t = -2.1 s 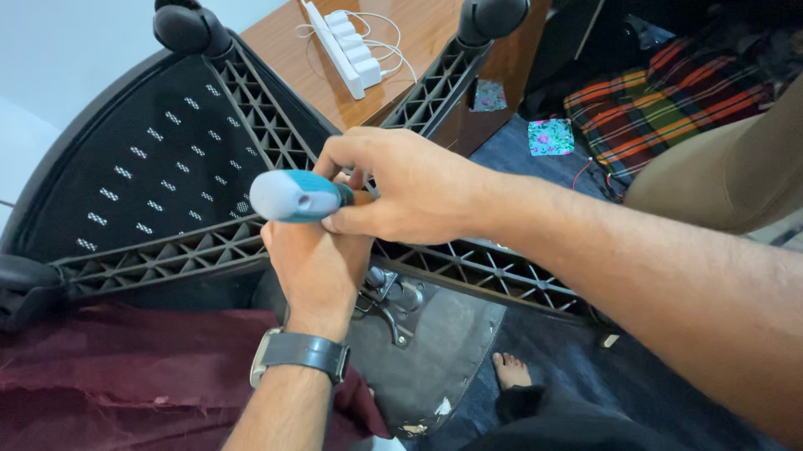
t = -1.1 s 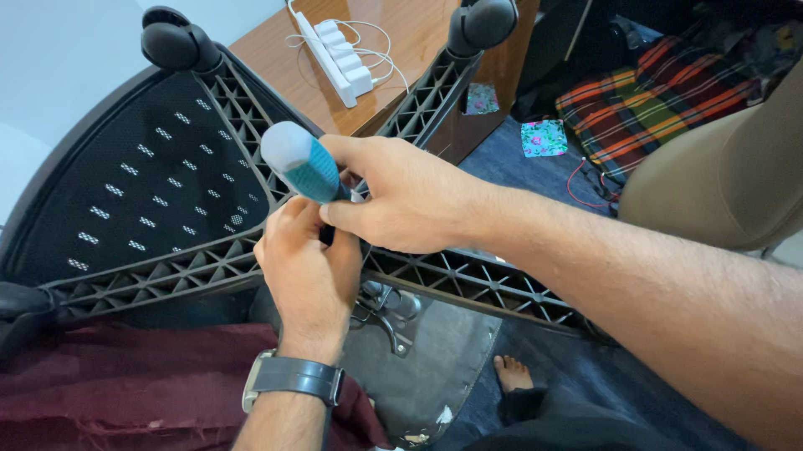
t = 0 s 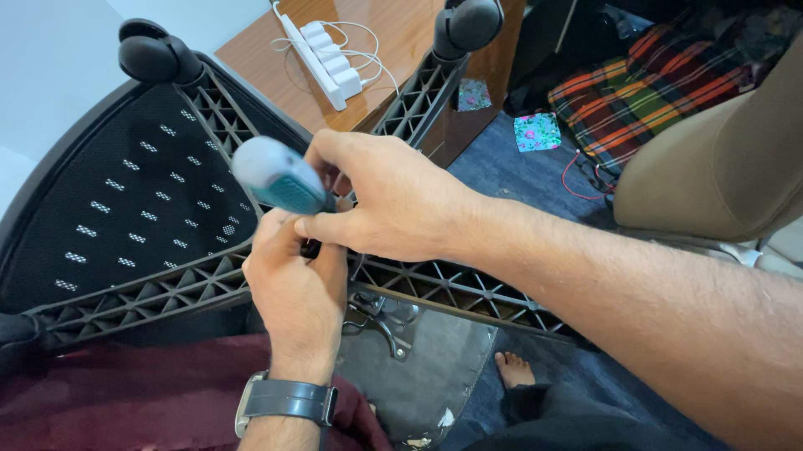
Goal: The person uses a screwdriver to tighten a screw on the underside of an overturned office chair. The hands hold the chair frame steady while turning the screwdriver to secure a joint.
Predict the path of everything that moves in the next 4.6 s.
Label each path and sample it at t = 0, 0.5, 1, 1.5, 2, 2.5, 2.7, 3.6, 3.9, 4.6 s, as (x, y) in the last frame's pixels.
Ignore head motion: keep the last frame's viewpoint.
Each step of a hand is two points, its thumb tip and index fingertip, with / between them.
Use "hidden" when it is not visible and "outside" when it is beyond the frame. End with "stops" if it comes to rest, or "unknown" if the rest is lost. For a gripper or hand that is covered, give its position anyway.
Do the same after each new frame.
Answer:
teal and grey screwdriver: (296, 189) (303, 178) (289, 191) (294, 176) (287, 185) (306, 173) (301, 185) (307, 173) (298, 185) (312, 179)
right hand: (308, 230)/(318, 186) (314, 220)/(321, 178) (320, 223)/(290, 181) (295, 232)/(292, 176) (300, 230)/(294, 184) (318, 220)/(348, 180) (310, 230)/(302, 185) (316, 223)/(311, 178) (313, 227)/(322, 184) (308, 229)/(313, 175)

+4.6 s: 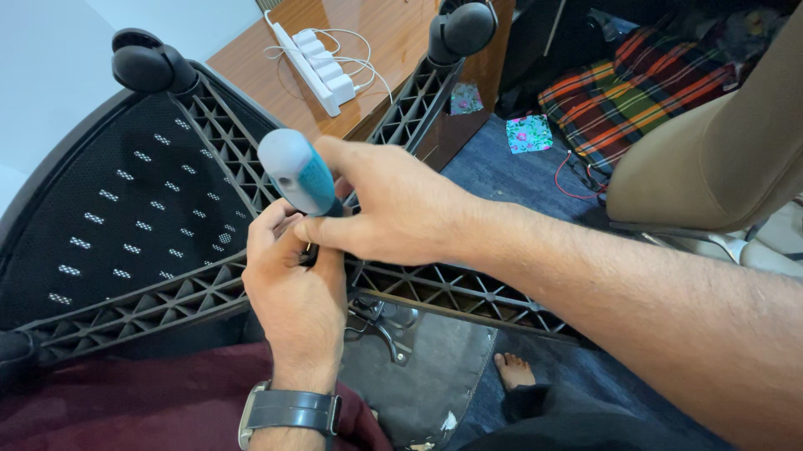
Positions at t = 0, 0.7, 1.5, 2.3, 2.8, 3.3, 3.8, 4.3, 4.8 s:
teal and grey screwdriver: (309, 184) (289, 179) (316, 181) (299, 186) (299, 211) (298, 201) (331, 177) (305, 179) (300, 175)
right hand: (306, 234)/(310, 180) (317, 222)/(305, 183) (312, 230)/(305, 187) (307, 234)/(294, 181) (305, 249)/(315, 218) (311, 240)/(330, 199) (313, 226)/(319, 170) (308, 223)/(318, 179) (312, 228)/(309, 167)

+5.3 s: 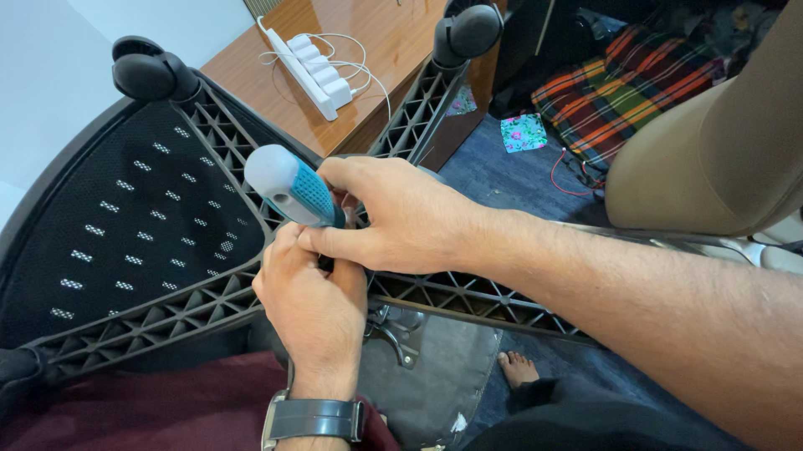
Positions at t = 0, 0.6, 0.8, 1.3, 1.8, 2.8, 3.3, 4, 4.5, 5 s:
teal and grey screwdriver: (305, 198) (297, 200) (300, 197) (298, 200) (296, 198) (305, 186) (302, 185) (302, 180) (305, 182) (293, 183)
right hand: (305, 241)/(325, 200) (313, 243)/(312, 205) (309, 241)/(316, 206) (305, 245)/(319, 206) (306, 244)/(315, 203) (322, 239)/(308, 198) (317, 239)/(312, 200) (319, 234)/(320, 203) (315, 239)/(316, 203) (322, 242)/(314, 200)

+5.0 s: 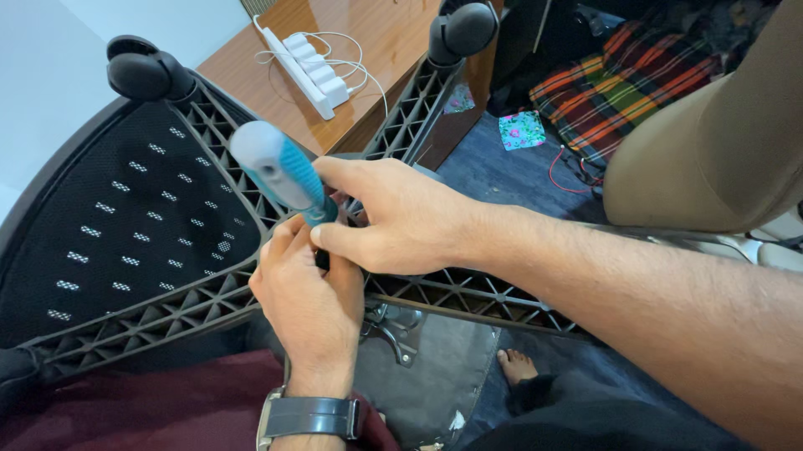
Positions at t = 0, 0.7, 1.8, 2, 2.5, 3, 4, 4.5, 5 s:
teal and grey screwdriver: (294, 180) (301, 190) (298, 190) (299, 190) (299, 189) (300, 191) (305, 192) (302, 183) (292, 196)
left hand: (342, 235)/(336, 221) (347, 233)/(328, 238) (347, 236)/(334, 231) (345, 237)/(334, 237) (345, 235)/(329, 231) (345, 239)/(334, 244) (353, 234)/(336, 245) (348, 233)/(338, 227) (354, 234)/(338, 233)

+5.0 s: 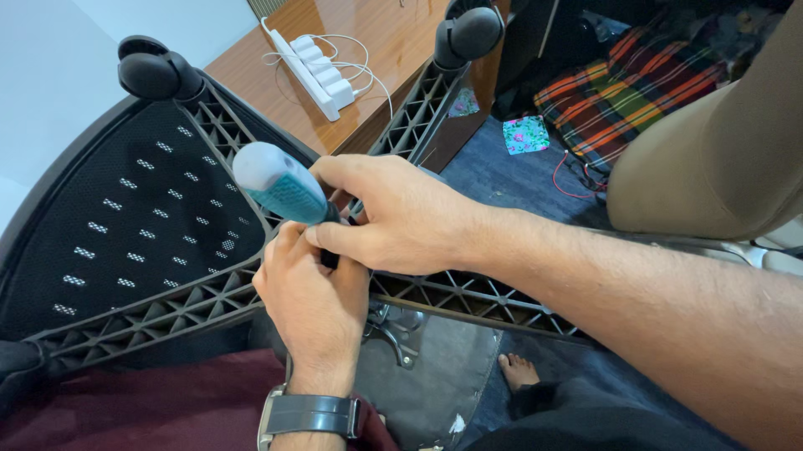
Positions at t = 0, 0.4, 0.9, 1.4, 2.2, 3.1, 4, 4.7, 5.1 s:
teal and grey screwdriver: (295, 194) (310, 200) (307, 191) (303, 202) (302, 181) (309, 183) (312, 190) (291, 187) (315, 168)
left hand: (355, 233)/(340, 232) (353, 230)/(331, 223) (348, 229)/(335, 218) (344, 233)/(338, 230) (335, 232)/(325, 217) (341, 235)/(330, 219) (343, 234)/(333, 225) (342, 231)/(335, 239) (347, 227)/(342, 218)
right hand: (311, 241)/(309, 193) (307, 251)/(302, 197) (321, 242)/(306, 198) (311, 247)/(311, 212) (319, 233)/(306, 183) (322, 229)/(328, 187) (313, 236)/(320, 205) (311, 237)/(300, 182) (316, 223)/(309, 174)

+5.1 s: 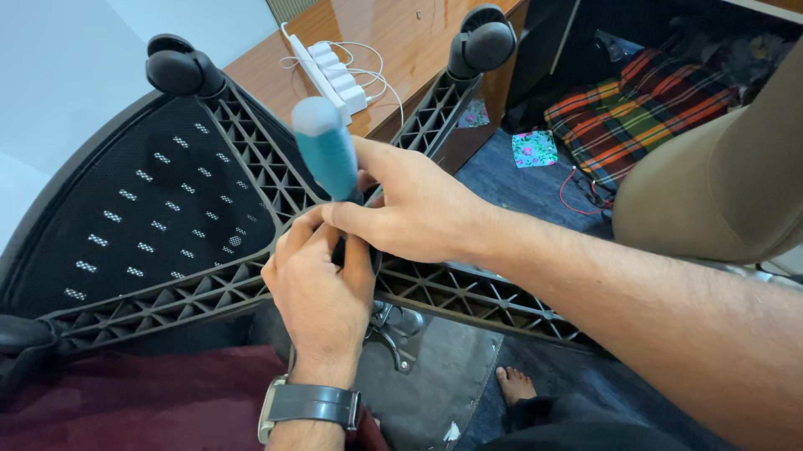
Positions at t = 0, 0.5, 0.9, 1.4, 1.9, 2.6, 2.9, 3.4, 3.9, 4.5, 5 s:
teal and grey screwdriver: (331, 163) (309, 185) (320, 168) (336, 173) (317, 192) (329, 178) (326, 186) (307, 183) (286, 177) (281, 208) (205, 195)
left hand: (357, 223)/(353, 214) (349, 227)/(346, 227) (349, 226)/(346, 211) (354, 223)/(342, 212) (359, 223)/(355, 200) (349, 228)/(342, 216) (350, 226)/(335, 210) (346, 220)/(327, 210) (339, 227)/(319, 210) (345, 239)/(308, 235) (279, 242)/(269, 233)
right hand: (329, 215)/(325, 169) (327, 235)/(324, 192) (332, 225)/(345, 201) (336, 222)/(332, 173) (322, 242)/(308, 176) (323, 230)/(329, 206) (315, 241)/(312, 217) (325, 236)/(326, 204) (303, 232)/(298, 203) (311, 259)/(295, 239) (204, 237)/(196, 218)

